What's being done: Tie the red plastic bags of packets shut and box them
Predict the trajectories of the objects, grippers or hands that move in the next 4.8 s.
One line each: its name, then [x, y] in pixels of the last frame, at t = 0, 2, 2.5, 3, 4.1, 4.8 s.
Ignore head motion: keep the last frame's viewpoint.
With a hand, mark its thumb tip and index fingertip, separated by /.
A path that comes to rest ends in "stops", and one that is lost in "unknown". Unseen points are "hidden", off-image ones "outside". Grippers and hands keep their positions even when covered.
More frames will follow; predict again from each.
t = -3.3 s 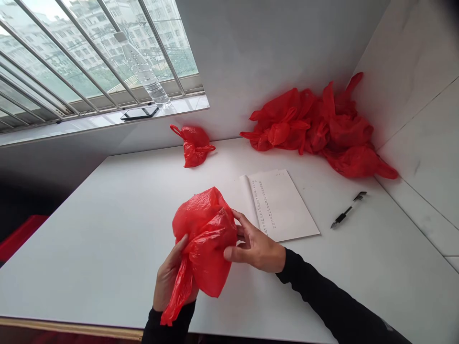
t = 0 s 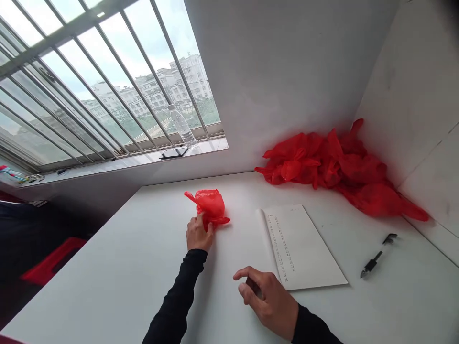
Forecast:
small knotted red plastic bag: [210, 207] [245, 242] [245, 232] [247, 235] stops
left hand: [211, 220]/[205, 213] [234, 230]/[240, 233] [233, 226]/[239, 225] stops
right hand: [240, 285]/[234, 284] [260, 255]/[257, 243] [261, 243]/[257, 235] [262, 244]/[259, 238] [265, 241]/[265, 244] [267, 240]/[262, 238]

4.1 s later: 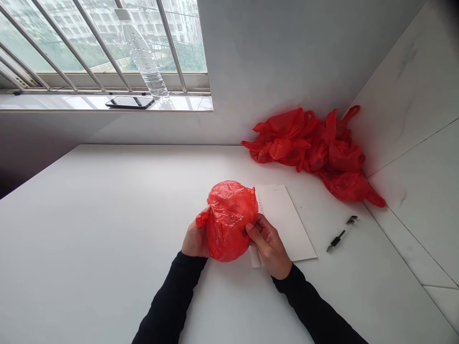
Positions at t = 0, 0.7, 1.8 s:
right hand: [249, 224]/[247, 227] [251, 223]/[245, 221] [243, 237]/[244, 215]

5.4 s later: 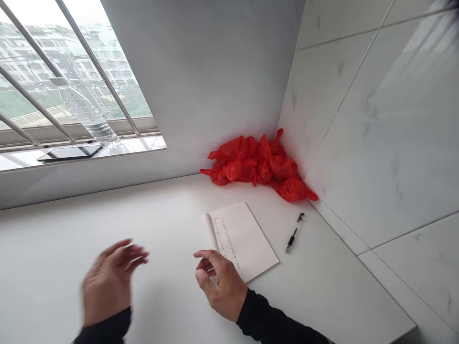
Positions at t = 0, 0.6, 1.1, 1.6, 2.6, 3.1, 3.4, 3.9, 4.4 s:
red plastic bag of packets: [229, 173] [221, 175] [184, 235] [208, 260] [218, 237] [219, 239] [214, 238] [210, 232] [213, 230]
left hand: [127, 240]/[135, 238] [179, 229]/[185, 228] [183, 224]/[208, 221] [207, 238]/[211, 221] [184, 234]/[186, 233] [172, 237]/[175, 231] [193, 220]/[194, 211] [193, 225]/[187, 211] [185, 222]/[186, 207]
right hand: [199, 273]/[193, 257] [227, 176]/[229, 172] [197, 237]/[190, 226] [229, 232]/[232, 215] [255, 216]/[253, 211] [264, 213]/[261, 213] [237, 209]/[242, 200] [235, 184]/[242, 193] [240, 181]/[245, 180]

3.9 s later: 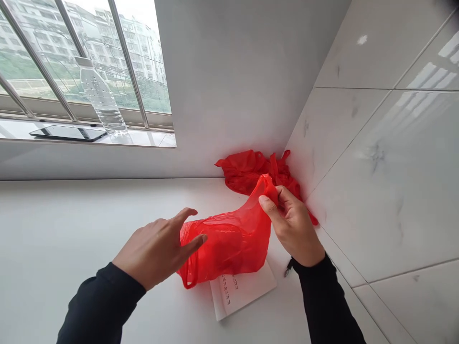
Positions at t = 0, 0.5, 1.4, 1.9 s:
red plastic bag of packets: [228, 244] [227, 242] [219, 253] [230, 258]
left hand: [204, 233]/[195, 217] [194, 228]/[194, 212] [200, 244]/[204, 209] [203, 251]/[195, 248]
right hand: [261, 198]/[266, 207] [263, 195]/[264, 195] [235, 239]/[224, 240] [254, 216]/[249, 211]

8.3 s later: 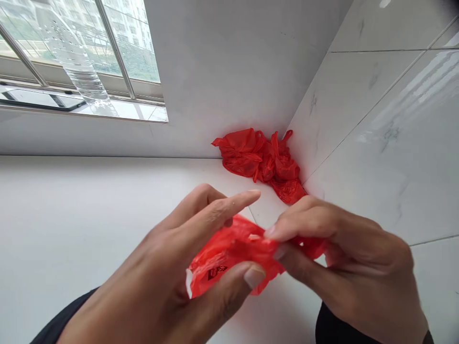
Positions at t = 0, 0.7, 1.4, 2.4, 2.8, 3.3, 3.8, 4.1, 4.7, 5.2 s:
red plastic bag of packets: [233, 256] [263, 263] [253, 259] [217, 255] [223, 248] [221, 244] [223, 226] [204, 241] [201, 221] [193, 255]
left hand: [255, 259]/[267, 213] [270, 239]/[275, 235] [271, 255]/[258, 277] [214, 232]/[229, 221] [206, 216]/[228, 207] [212, 220]/[233, 204] [209, 187]/[222, 181] [195, 174]/[204, 188] [180, 166]/[185, 193] [187, 172]/[188, 203]
right hand: [275, 248]/[272, 248] [283, 248]/[291, 221] [272, 253]/[269, 200] [238, 205]/[222, 191] [230, 207]/[220, 207] [237, 201]/[237, 201] [249, 198]/[253, 196] [241, 211]/[249, 210] [253, 195]/[260, 198] [242, 219]/[248, 207]

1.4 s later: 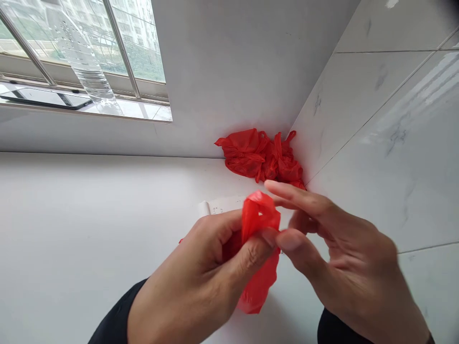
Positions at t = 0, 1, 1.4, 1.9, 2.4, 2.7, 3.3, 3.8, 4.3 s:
red plastic bag of packets: [258, 258] [221, 253] [227, 247] [225, 242] [227, 225] [209, 239] [206, 219] [198, 253] [168, 209]
left hand: [275, 255]/[263, 276] [218, 230]/[233, 220] [210, 214]/[232, 205] [216, 218]/[237, 203] [214, 186]/[227, 180] [200, 172]/[208, 186] [186, 164]/[190, 191] [192, 170]/[193, 201] [116, 152]/[116, 169]
right hand: [277, 253]/[276, 199] [242, 204]/[226, 190] [234, 206]/[223, 206] [241, 200]/[241, 200] [253, 197]/[258, 195] [246, 210]/[254, 210] [257, 195]/[265, 197] [246, 218]/[253, 206] [256, 221]/[268, 206]

